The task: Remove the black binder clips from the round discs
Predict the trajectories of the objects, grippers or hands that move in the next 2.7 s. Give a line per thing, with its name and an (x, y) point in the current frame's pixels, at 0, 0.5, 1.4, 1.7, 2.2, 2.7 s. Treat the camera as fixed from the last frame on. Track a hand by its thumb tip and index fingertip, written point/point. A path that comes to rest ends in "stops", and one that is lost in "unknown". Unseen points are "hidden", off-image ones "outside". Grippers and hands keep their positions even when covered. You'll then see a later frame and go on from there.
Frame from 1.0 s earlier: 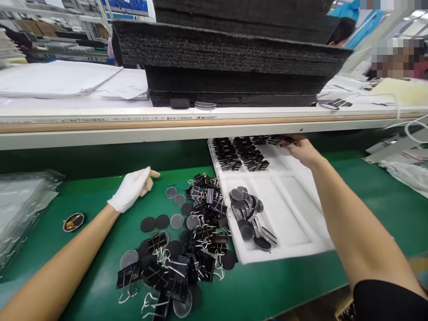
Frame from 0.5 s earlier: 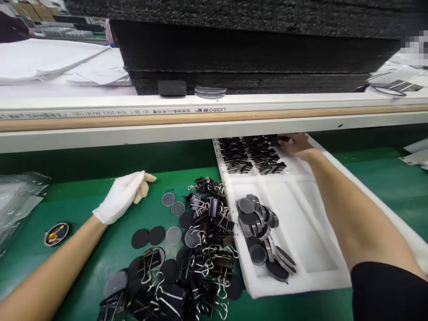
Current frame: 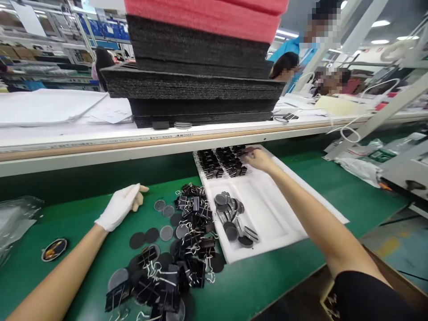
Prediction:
round badge with orange design: (55, 250) (55, 250) (77, 238) (132, 213) (142, 215) hidden
dark round disc: (221, 199) (221, 199) (216, 203) (172, 213) (147, 213) hidden
left hand: (140, 186)/(147, 192) (115, 216)/(123, 203) (84, 243)/(71, 223) (136, 220)/(129, 197) (151, 221)/(139, 195) (156, 224)/(157, 205)

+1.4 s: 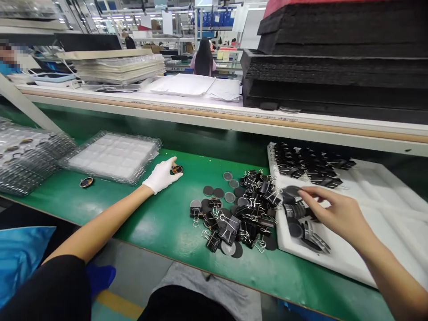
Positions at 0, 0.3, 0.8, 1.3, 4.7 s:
round badge with orange design: (177, 169) (209, 169) (220, 172) hidden (228, 169)
dark round disc: (292, 192) (248, 178) (223, 172) hidden hidden
left hand: (181, 173)/(176, 159) (211, 174)/(211, 157) (225, 179)/(224, 156) (226, 183)/(229, 171) (231, 175)/(205, 177)
right hand: (302, 198)/(298, 198) (251, 177)/(249, 176) (224, 169)/(224, 167) (221, 175)/(222, 169) unknown

